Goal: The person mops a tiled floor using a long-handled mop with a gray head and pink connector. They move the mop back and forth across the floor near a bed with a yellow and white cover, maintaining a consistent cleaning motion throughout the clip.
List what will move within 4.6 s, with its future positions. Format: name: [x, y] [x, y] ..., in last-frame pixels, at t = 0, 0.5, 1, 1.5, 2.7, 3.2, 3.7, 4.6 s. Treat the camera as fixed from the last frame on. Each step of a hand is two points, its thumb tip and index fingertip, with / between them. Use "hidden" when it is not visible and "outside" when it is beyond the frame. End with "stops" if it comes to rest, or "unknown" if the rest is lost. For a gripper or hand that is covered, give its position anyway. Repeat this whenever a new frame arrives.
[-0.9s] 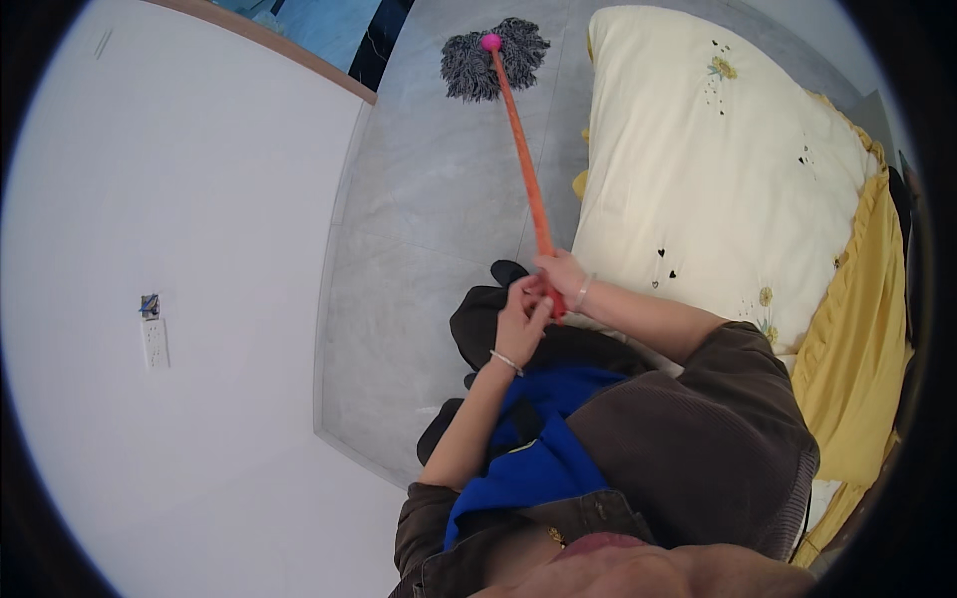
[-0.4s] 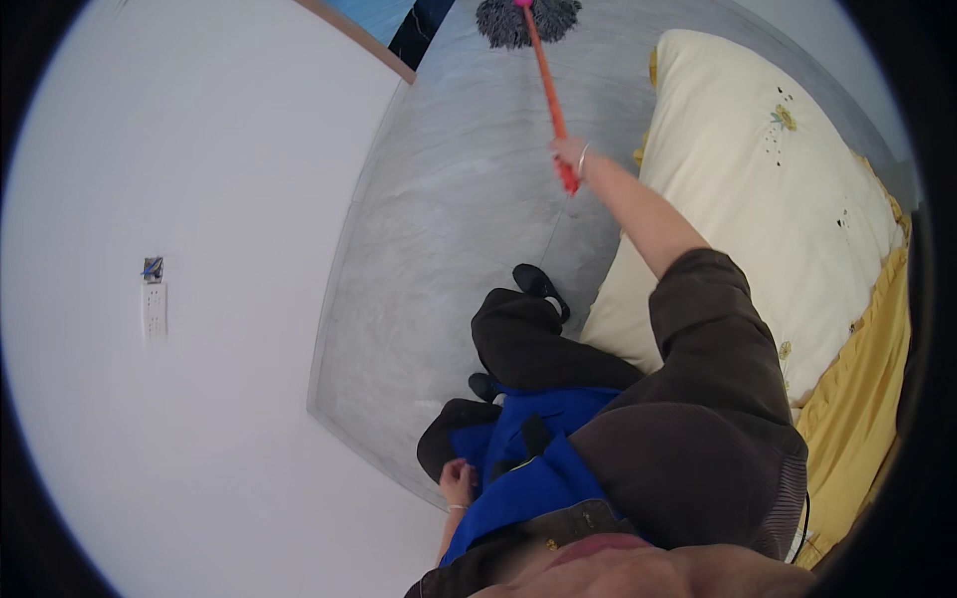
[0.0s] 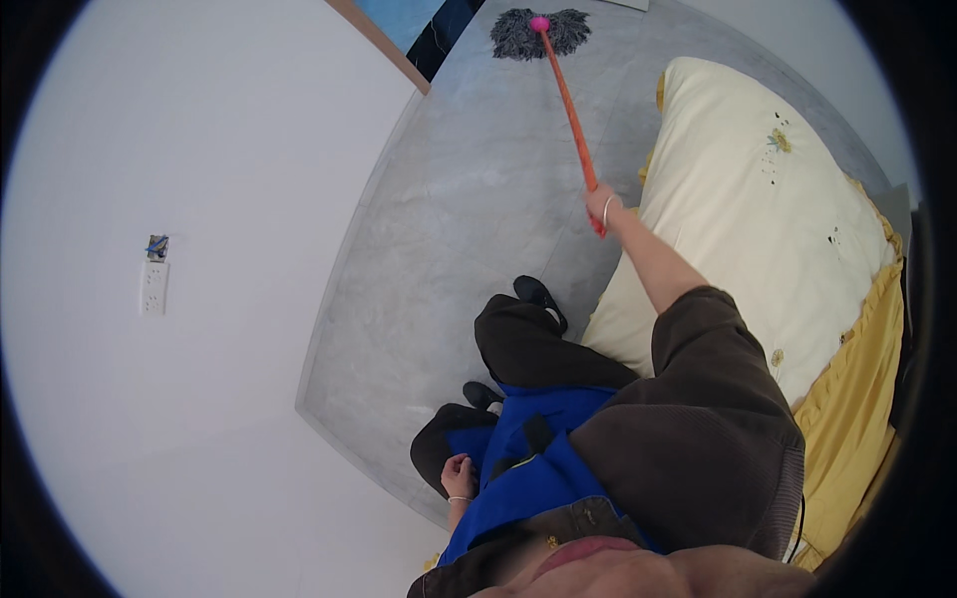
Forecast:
mop with orange handle and gray head: [568, 105] [613, 210] [632, 273] [583, 187] [528, 167] [569, 228] [599, 245] [560, 223]
left hand: [465, 459]/[463, 457] [457, 447]/[455, 443] [437, 426]/[423, 418] [438, 436]/[430, 429] [440, 428]/[438, 426] [444, 420]/[444, 419] [453, 428]/[446, 422] [451, 418]/[451, 414]
right hand: [583, 195]/[585, 201] [627, 341]/[635, 332] [682, 443]/[692, 420] [649, 314]/[651, 298] [576, 279]/[583, 272] [642, 337]/[652, 327] [687, 336]/[691, 336] [672, 268]/[674, 256]

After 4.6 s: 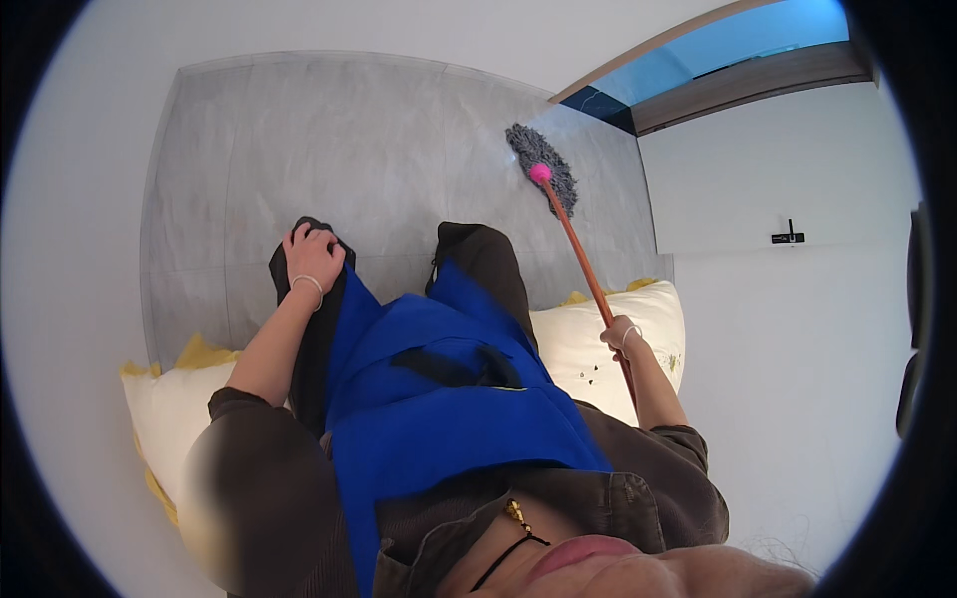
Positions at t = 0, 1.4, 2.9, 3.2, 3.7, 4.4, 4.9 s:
mop with orange handle and gray head: [579, 251] [357, 210] [595, 248] [600, 282] [609, 265] [504, 217] [370, 194]
left hand: [333, 245]/[330, 242] [309, 247]/[310, 242] [301, 273]/[300, 271] [327, 270]/[328, 262] [375, 293]/[371, 285] [402, 276]/[402, 271] [407, 270]/[408, 268]
right hand: [603, 339]/[606, 335] [370, 246]/[380, 250] [584, 264]/[587, 271] [588, 322]/[589, 325] [616, 330]/[618, 330] [584, 319]/[587, 308] [489, 272]/[490, 261]

